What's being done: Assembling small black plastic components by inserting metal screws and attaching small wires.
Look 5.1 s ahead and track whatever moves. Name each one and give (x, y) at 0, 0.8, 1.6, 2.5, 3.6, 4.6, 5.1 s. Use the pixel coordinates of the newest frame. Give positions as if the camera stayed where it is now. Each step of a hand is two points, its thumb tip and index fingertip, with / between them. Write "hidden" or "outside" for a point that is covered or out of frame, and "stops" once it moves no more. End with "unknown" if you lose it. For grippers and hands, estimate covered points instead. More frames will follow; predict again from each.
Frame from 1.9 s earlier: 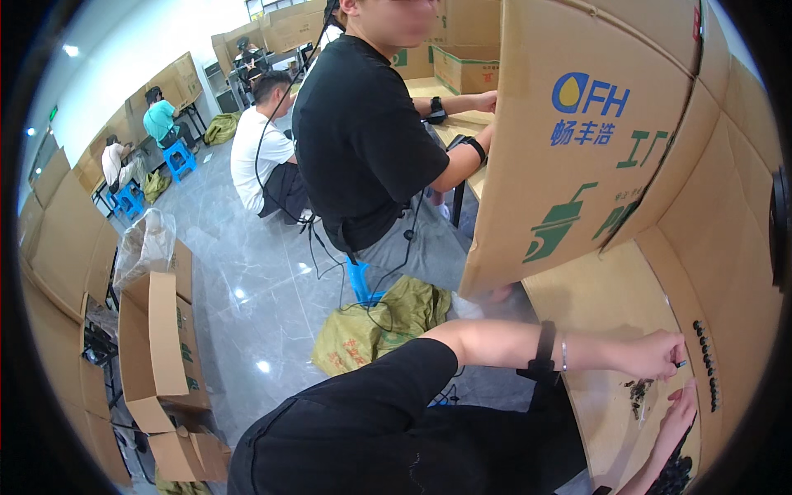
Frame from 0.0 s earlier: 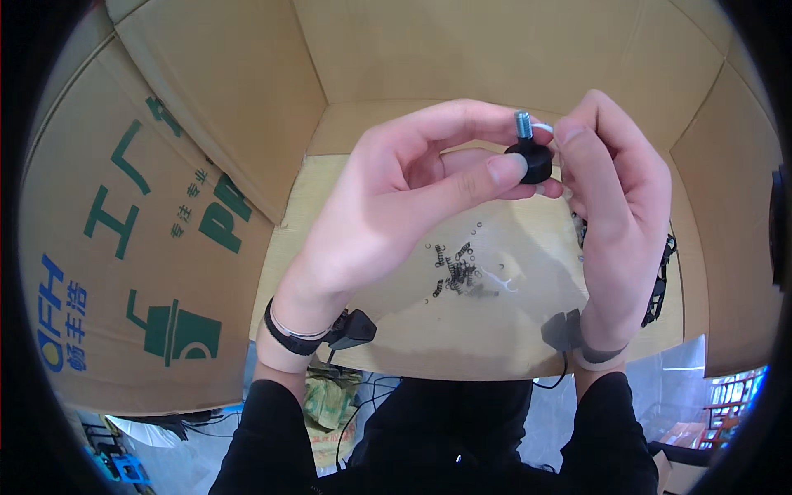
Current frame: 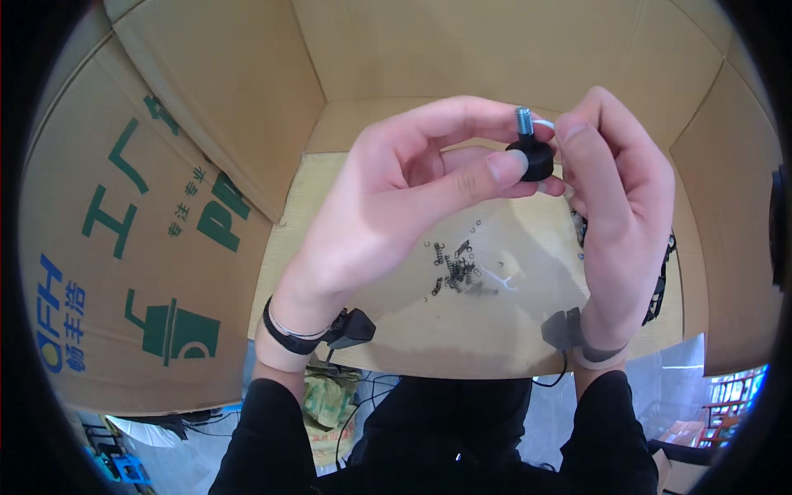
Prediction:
black rubber foot with metal screw: (530, 151) (538, 162) (487, 112) (516, 139) (486, 175) (450, 105) (453, 108)
white plastic floss pick: (549, 126) (558, 141) (581, 100) (548, 134) (562, 202) (561, 114) (545, 143)
left hand: (509, 158)/(526, 114) (513, 170)/(530, 116) (479, 132)/(485, 76) (502, 170)/(510, 98) (478, 209)/(460, 136) (437, 130)/(437, 77) (454, 130)/(439, 25)
right hand: (567, 121)/(565, 161) (579, 130)/(574, 172) (606, 98)/(579, 109) (574, 126)/(551, 156) (547, 199)/(535, 160) (526, 126)/(529, 130) (524, 166)/(526, 173)

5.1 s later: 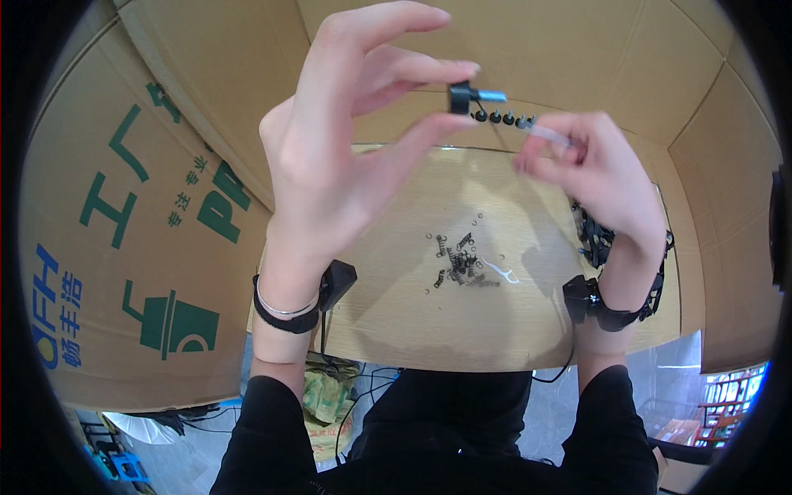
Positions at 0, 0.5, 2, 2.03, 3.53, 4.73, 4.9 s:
black rubber foot with metal screw: (469, 97) (467, 118) (482, 118) (485, 122) (488, 106) (448, 110) (453, 114)
white plastic floss pick: (553, 136) (531, 150) (594, 154) (604, 154) (670, 220) (475, 244) (484, 234)
thin black wire-like strand: (480, 108) (483, 154) (505, 150) (511, 147) (581, 153) (466, 248) (472, 242)
left hand: (468, 119)/(459, 14) (469, 131)/(450, 26) (484, 122)/(426, 24) (488, 127)/(435, 27) (485, 115)/(433, 50) (451, 118)/(442, 106) (451, 111)/(444, 97)
right hand: (532, 158)/(533, 165) (508, 148)/(501, 156) (526, 150)/(514, 138) (527, 156)/(513, 143) (587, 158)/(591, 136) (475, 252)/(484, 249) (479, 247)/(487, 244)

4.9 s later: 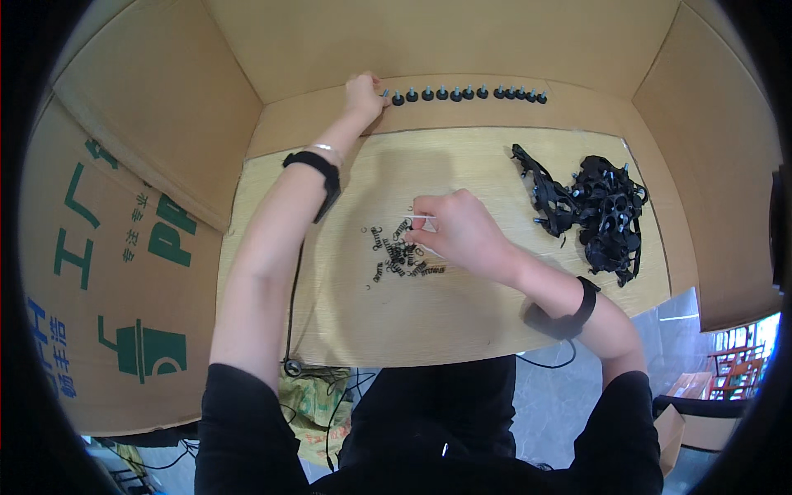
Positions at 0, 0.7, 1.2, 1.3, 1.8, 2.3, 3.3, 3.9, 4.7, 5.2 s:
black rubber foot with metal screw: hidden hidden hidden hidden (581, 187) (567, 174) (400, 62) (414, 80) (425, 84) (378, 93)
white plastic floss pick: (420, 218) (456, 206) (536, 166) (564, 153) (578, 176) (615, 157) (438, 15) (440, 43) (472, 55) (432, 56)
thin black wire-like strand: (408, 228) (437, 214) (406, 234) hidden hidden hidden hidden hidden hidden hidden
left hand: (385, 96)/(376, 83) (426, 203)/(435, 200) (415, 243)/(420, 227) (409, 221)/(414, 205) (431, 126)/(444, 132) (576, 193)/(569, 182) (335, 28)/(413, 21) (383, 100)/(432, 37) (368, 101)/(440, 20) (392, 135)/(413, 28)
right hand: (416, 232)/(425, 227) (434, 217)/(436, 204) (512, 196)/(515, 170) (556, 179)/(557, 162) (586, 192)/(582, 182) (606, 165)/(611, 159) outside/(460, 56) (470, 12)/(469, 78) (501, 42)/(497, 107) (503, 33)/(483, 105)

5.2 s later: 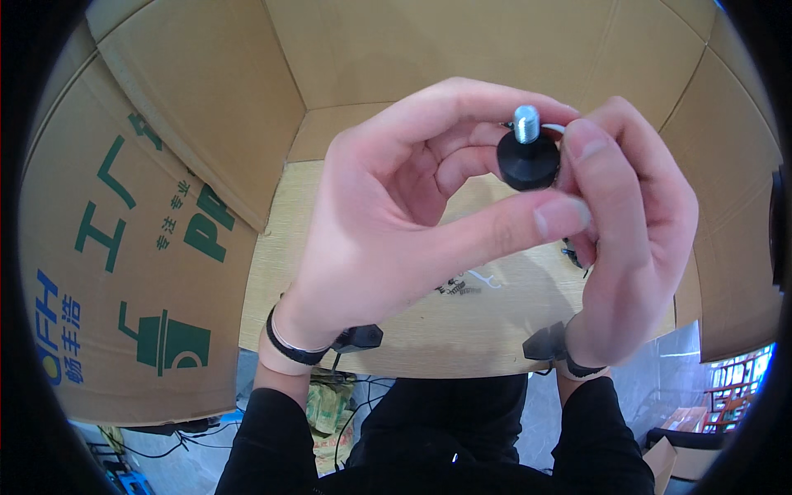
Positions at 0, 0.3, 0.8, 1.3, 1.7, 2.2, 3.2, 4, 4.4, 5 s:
black rubber foot with metal screw: (527, 152) (552, 149) (565, 159) (560, 166) (519, 141) (524, 170) (531, 145) (551, 186) (554, 200) (526, 157)
white plastic floss pick: (558, 129) (587, 140) (595, 147) (579, 161) (717, 176) (689, 143) (593, 147) (585, 172) (585, 185) hidden
left hand: (552, 194)/(546, 101) (561, 201)/(549, 100) (560, 198)/(560, 120) (546, 196)/(560, 123) (513, 173)/(496, 67) (505, 193)/(491, 94) (486, 129)/(521, 85) (519, 202)/(537, 141) (526, 219)/(540, 159) (525, 199)/(514, 122)
right hand: (612, 128)/(586, 172) (642, 135)/(605, 193) (645, 147)/(610, 200) (630, 155)/(603, 217) (605, 136)/(665, 193) (562, 146)/(632, 160) (615, 145)/(596, 220) (615, 165)/(594, 235) (618, 175)/(558, 198) (637, 171)/(597, 197)

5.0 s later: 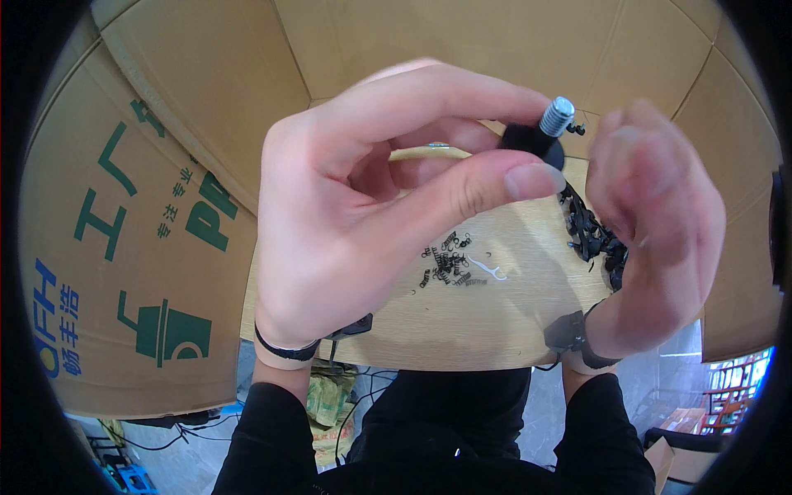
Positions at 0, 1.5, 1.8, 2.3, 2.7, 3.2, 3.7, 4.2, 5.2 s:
black rubber foot with metal screw: (538, 141) (502, 105) (539, 124) (569, 169) (574, 195) (574, 199) (561, 195) (498, 141) (493, 160)
white plastic floss pick: hidden (550, 132) (627, 110) (607, 157) (616, 181) (613, 188) (569, 166) (519, 145) (624, 98)
left hand: (538, 183)/(524, 107) (473, 52)/(500, 59) (519, 98)/(523, 74) (546, 216)/(528, 101) (542, 287)/(554, 140) (540, 295)/(553, 146) (511, 254)/(513, 135) (483, 186)/(480, 107) (482, 176)/(475, 88)
right hand: (648, 156)/(607, 184) (522, 154)/(521, 128) (642, 103)/(615, 187) (645, 165)/(622, 209) (641, 172)/(612, 213) (641, 193)/(620, 226) (615, 197)/(606, 216) (564, 140)/(591, 169) (535, 137)/(599, 115)

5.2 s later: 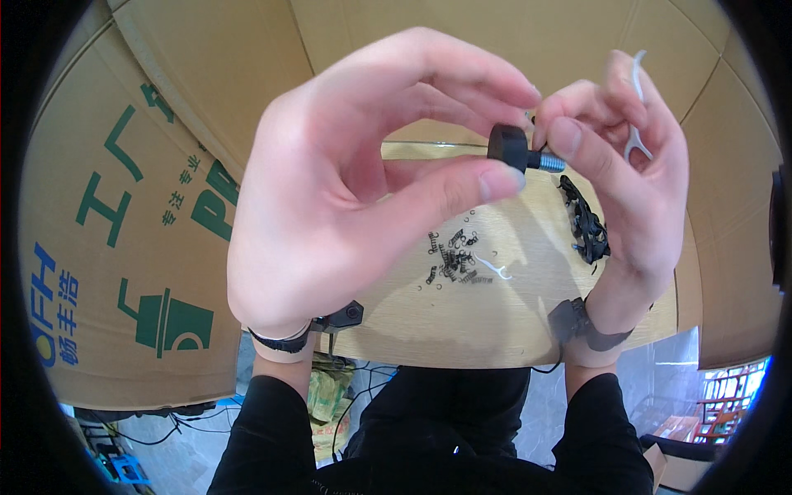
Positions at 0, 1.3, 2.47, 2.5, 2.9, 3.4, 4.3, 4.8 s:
black rubber foot with metal screw: (517, 152) (543, 130) (491, 60) (479, 59) (515, 118) (539, 79) (558, 144) (534, 82)
white plastic floss pick: (637, 103) (693, 108) (632, 130) (630, 155) (650, 141) (676, 122) (722, 138) (645, 156)
thin black wire-like strand: (541, 145) (586, 87) (512, 113) (506, 125) (528, 118) (555, 111) (610, 103) (559, 145)
left hand: (506, 167)/(502, 84) (506, 127)/(529, 26) (483, 92)/outside (479, 87)/outside (491, 127)/outside (508, 92)/outside (520, 139)/(551, 12) (507, 96)/outside
right hand: (554, 135)/(614, 117) (622, 87)/(648, 81) (560, 143)/(631, 153) (554, 171)/(628, 170) (575, 158)/(615, 151) (557, 106)/(639, 121) (652, 94)/(678, 123) (577, 206)/(632, 191)

